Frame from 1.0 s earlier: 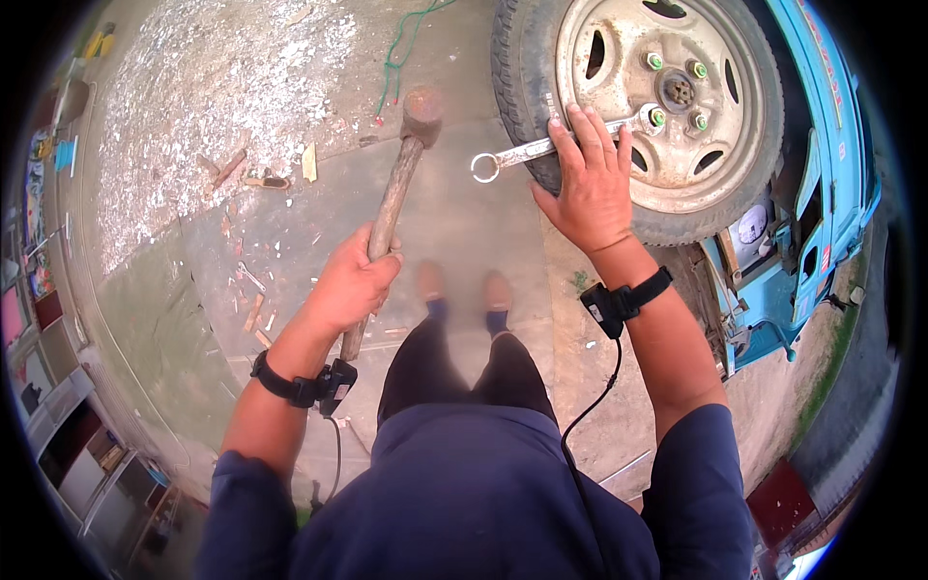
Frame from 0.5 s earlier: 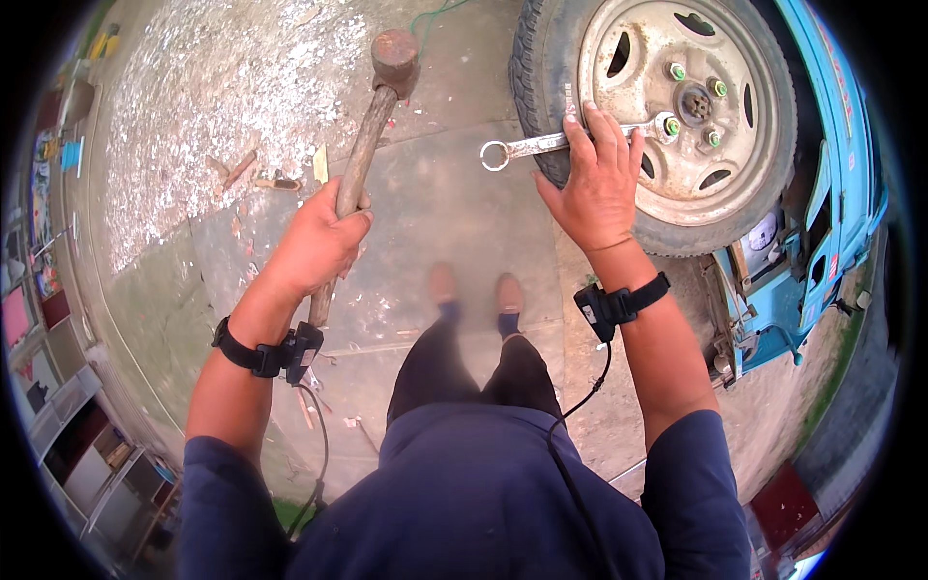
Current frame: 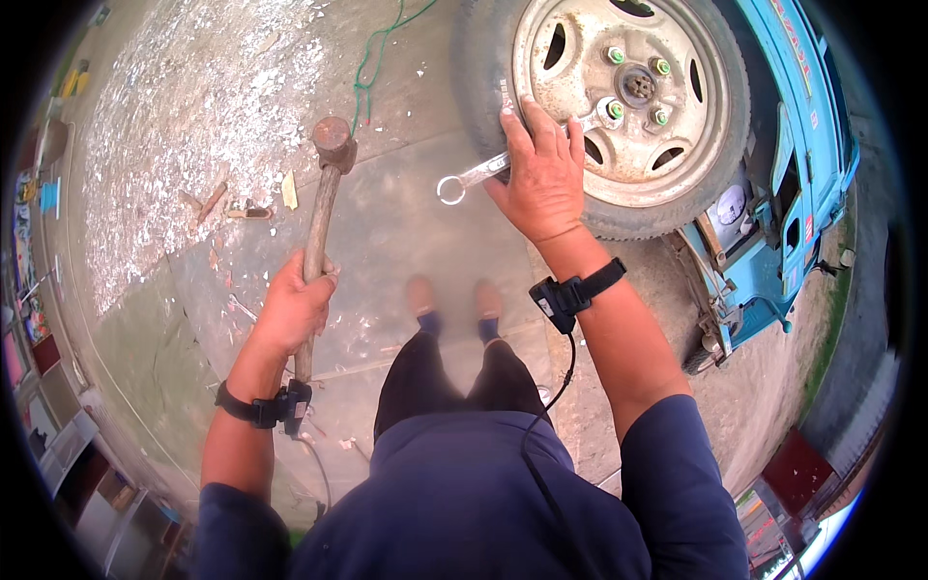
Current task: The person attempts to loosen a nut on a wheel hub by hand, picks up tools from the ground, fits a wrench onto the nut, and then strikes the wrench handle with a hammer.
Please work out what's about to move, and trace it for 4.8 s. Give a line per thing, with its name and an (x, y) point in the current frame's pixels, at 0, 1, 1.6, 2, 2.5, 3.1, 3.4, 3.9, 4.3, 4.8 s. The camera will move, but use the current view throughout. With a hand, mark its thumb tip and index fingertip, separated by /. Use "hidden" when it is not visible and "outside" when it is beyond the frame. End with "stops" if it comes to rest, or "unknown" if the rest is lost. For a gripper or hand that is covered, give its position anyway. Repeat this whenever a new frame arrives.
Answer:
wooden-handled sledgehammer: (318, 239) (363, 324) (406, 350) (412, 349) (404, 330) (451, 343) (411, 327) (363, 248) (305, 192) (329, 246)
silver combination wrench: (525, 154) (571, 185) (596, 191) (613, 201) (625, 203) (579, 189) (523, 140) (513, 124) (515, 127) (526, 146)
left hand: (334, 277)/(329, 271) (381, 359)/(374, 353) (430, 382)/(422, 379) (435, 380)/(428, 376) (424, 367)/(417, 363) (477, 372)/(468, 369) (444, 355)/(435, 349) (378, 290)/(370, 281) (325, 235)/(319, 225) (330, 277)/(325, 267)
right hand: (494, 171)/(504, 111) (554, 208)/(530, 199) (583, 221)/(565, 219) (603, 231)/(590, 234) (617, 242)/(608, 235) (559, 225)/(552, 211) (498, 193)/(482, 148) (488, 162)/(476, 118) (489, 164)/(478, 121) (504, 180)/(491, 149)

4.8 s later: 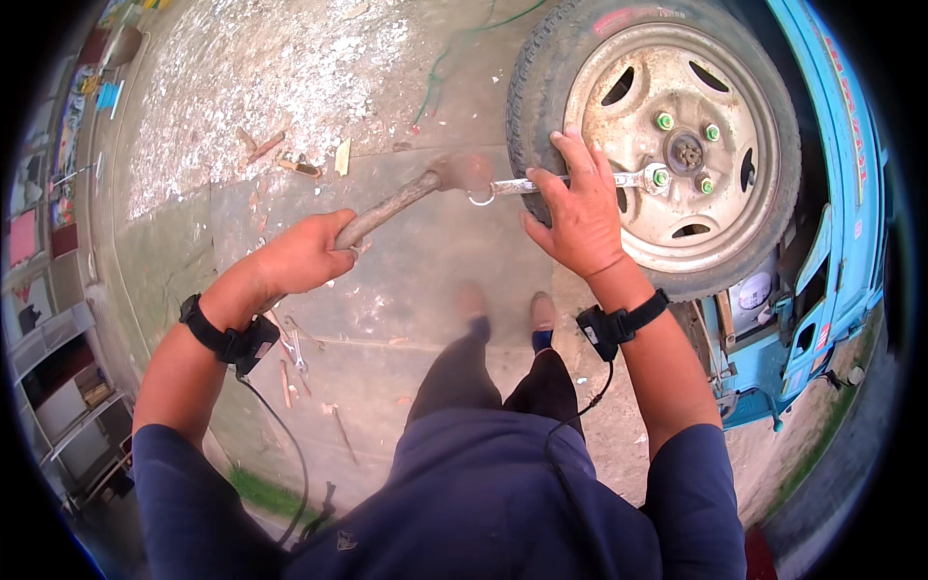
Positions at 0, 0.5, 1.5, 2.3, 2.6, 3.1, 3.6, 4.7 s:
wooden-handled sledgehammer: (362, 225) (370, 235) (385, 294) hidden hidden hidden (444, 292) hidden
silver combination wrench: (567, 183) (573, 207) (582, 222) (574, 201) (591, 196) (562, 204) (571, 211) (574, 211)
truck wheel with white rim: (676, 149) (676, 150) (676, 153) (678, 153) (682, 153) (646, 143) (649, 139) (645, 134)
left hand: (355, 254)/(353, 243) (358, 255)/(356, 246) (391, 326)/(383, 322) (393, 286)/(373, 259) (545, 226)/(536, 191) (529, 239)/(500, 236) (549, 251)/(521, 260) (543, 284)/(538, 270)
right hand: (538, 209)/(533, 177) (549, 229)/(548, 204) (551, 221)/(545, 193) (539, 205)/(543, 155) (551, 222)/(546, 164) (767, 156)/(778, 152) (762, 195)/(759, 192) (764, 190)/(750, 183)

